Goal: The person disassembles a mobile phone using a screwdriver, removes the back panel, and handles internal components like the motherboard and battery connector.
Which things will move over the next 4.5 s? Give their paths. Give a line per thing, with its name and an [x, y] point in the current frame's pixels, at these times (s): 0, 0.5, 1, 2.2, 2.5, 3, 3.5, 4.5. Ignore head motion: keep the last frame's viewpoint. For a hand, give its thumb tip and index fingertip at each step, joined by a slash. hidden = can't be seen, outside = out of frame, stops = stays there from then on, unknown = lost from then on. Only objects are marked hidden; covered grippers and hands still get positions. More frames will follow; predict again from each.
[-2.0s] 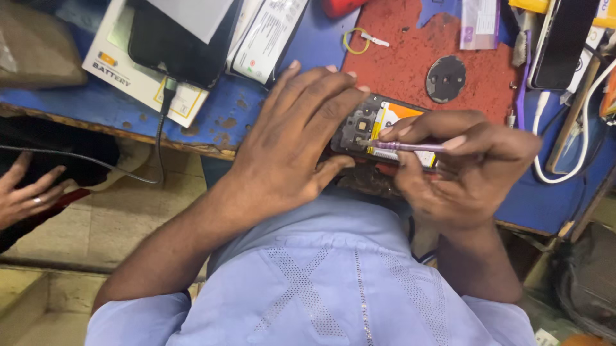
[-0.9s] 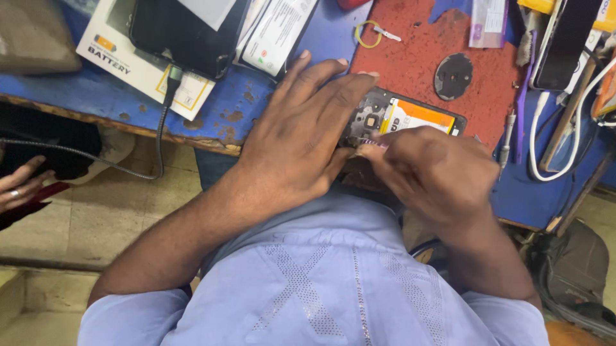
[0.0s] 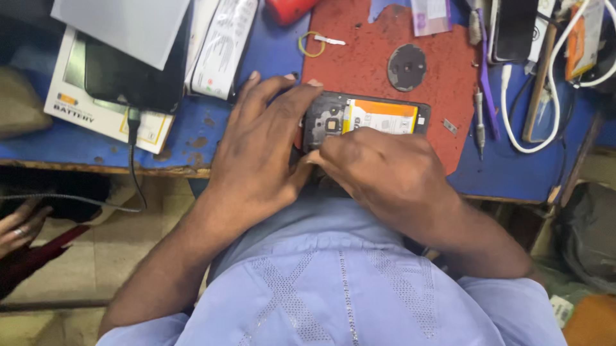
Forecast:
purple precision screwdriver: [460, 128] outside outside [424, 134] [420, 138] [409, 137] [425, 117] [362, 97]
black smartphone with exposed orange and white battery: [368, 123] [372, 130] [372, 128] [368, 128] [368, 128] [368, 128] [363, 133] [354, 127]
left hand: [313, 157]/[315, 87] [327, 160]/[331, 86] [325, 151]/[326, 88] [343, 141]/[341, 135] [340, 142]/[337, 136] [335, 143]/[333, 135] [334, 164]/[323, 89] [315, 160]/[308, 72]
right hand: [318, 167]/[324, 145] [604, 98]/outside [585, 110]/outside [409, 138]/[469, 127] [406, 140]/[463, 137] [390, 140]/[443, 125] [402, 114]/[458, 103] [349, 103]/[376, 83]

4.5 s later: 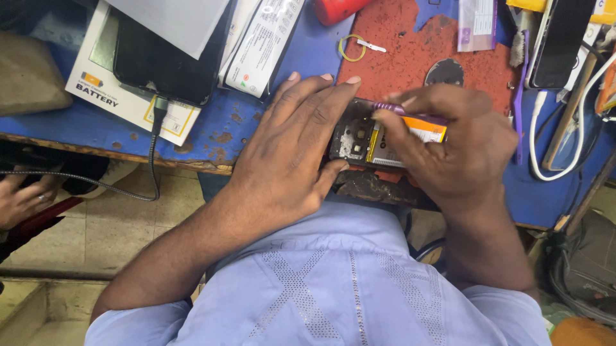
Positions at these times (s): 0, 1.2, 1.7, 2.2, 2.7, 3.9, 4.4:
purple precision screwdriver: [402, 111] hidden hidden [392, 106] hidden outside [500, 178]
black smartphone with exposed orange and white battery: [387, 139] [386, 147] [390, 139] [385, 144] [369, 151] [394, 138] [394, 138]
left hand: [341, 168]/[351, 81] [342, 170]/[349, 76] [345, 169]/[350, 75] [344, 170]/[349, 75] [342, 167]/[359, 75] [351, 143]/[349, 95] [429, 180]/[442, 150]
right hand: [385, 115]/[422, 100] [370, 124]/[383, 106] [370, 124]/[387, 106] [369, 118]/[384, 99] [373, 123]/[384, 110] [615, 159]/outside [489, 173]/[559, 179]

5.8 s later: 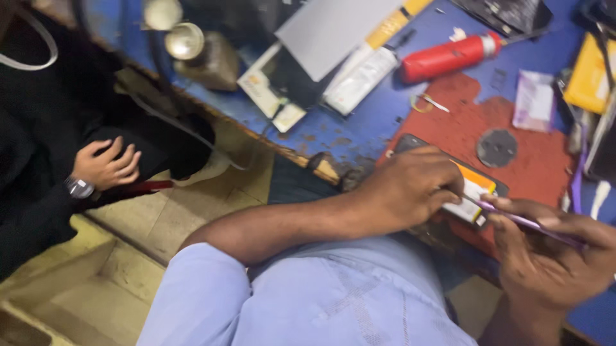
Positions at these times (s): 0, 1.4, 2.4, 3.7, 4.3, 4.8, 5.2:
purple precision screwdriver: [525, 221] [567, 216] hidden [579, 210] [597, 213] outside outside
black smartphone with exposed orange and white battery: [456, 181] [440, 173] [448, 173] [442, 174] [451, 162] [438, 159] [464, 134]
left hand: [456, 199]/[453, 191] [434, 208]/[454, 196] [437, 212]/[463, 198] [390, 195]/[428, 148] [419, 171]/[427, 148] [429, 151]/[432, 135] [457, 115]/[478, 71]
right hand: [501, 220]/[552, 223] [512, 219]/[557, 227] [499, 222]/[523, 219] [556, 228]/[569, 233] [487, 181]/[495, 167] [476, 190]/[480, 163] [477, 175]/[546, 129]

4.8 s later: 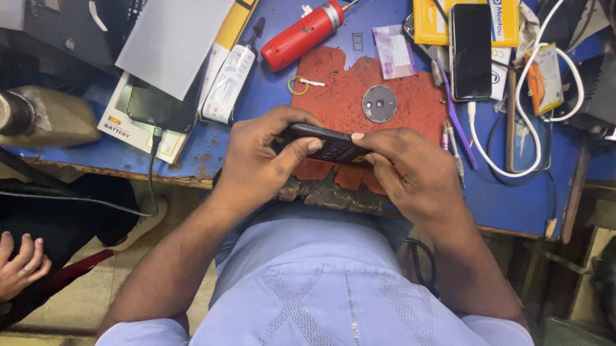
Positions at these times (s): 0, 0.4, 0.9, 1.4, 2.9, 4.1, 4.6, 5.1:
black smartphone with exposed orange and white battery: [329, 145] [339, 114] [340, 116] [340, 117] [319, 133] [310, 124] [302, 123] [302, 123]
round black camera cover: [379, 104] [379, 104] [379, 104] [379, 104] [432, 125] [393, 152] [405, 221] [398, 227]
left hand: [318, 141]/[315, 125] [315, 105]/[320, 58] [326, 105]/[324, 62] [269, 63]/[318, 63] [325, 137]/[338, 92] [320, 166]/[327, 105] [391, 213]/[410, 198] [400, 217]/[420, 199]
right hand: [374, 160]/[363, 136] [368, 146]/[404, 87] [364, 145]/[390, 96] [362, 148]/[380, 102] [441, 147]/[450, 95] [406, 167]/[416, 121] [410, 229]/[402, 214] [398, 221]/[396, 221]

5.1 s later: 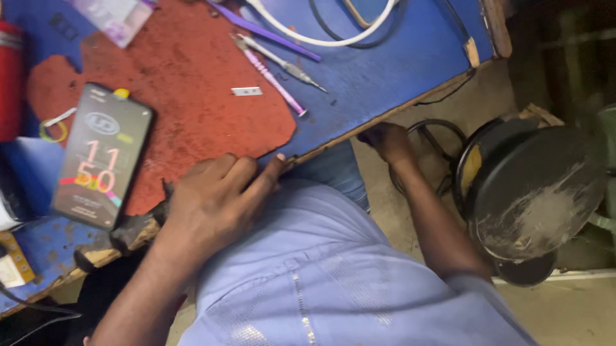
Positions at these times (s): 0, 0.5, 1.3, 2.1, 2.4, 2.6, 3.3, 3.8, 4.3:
black smartphone with exposed orange and white battery: [102, 156] [102, 156] [102, 156] [121, 155] outside outside outside [9, 345] outside
left hand: [274, 191]/[278, 161] [258, 201]/[273, 177] [243, 225]/[240, 211] [83, 214]/[31, 193] outside outside outside outside outside
right hand: [364, 132]/[364, 131] [332, 96]/[334, 93] [332, 117]/[328, 107] [307, 235]/[285, 219] [278, 188]/[262, 187] [245, 205]/[226, 203] [111, 229]/[89, 232] [63, 249]/[37, 253] outside

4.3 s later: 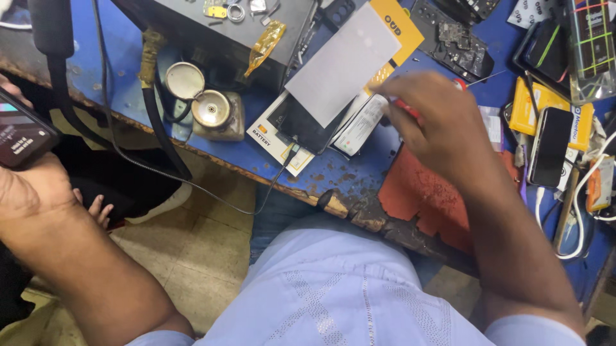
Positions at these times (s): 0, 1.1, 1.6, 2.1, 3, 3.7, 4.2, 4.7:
black smartphone with exposed orange and white battery: [17, 130] outside outside stops
blue smartphone: hidden [54, 58] [54, 58] [20, 88] outside [273, 159] [359, 156] [356, 139]
white charging cable: hidden [1, 131] [1, 131] [1, 131] [108, 189] [3, 139] stops
left hand: outside outside [28, 171]/[28, 155] unknown
right hand: [386, 113]/[377, 89] [357, 123]/[334, 106] [337, 124]/[308, 116] [382, 180]/[367, 171] [96, 202]/[103, 193] [258, 204]/[249, 168] [369, 187]/[349, 150] [361, 166]/[344, 142]

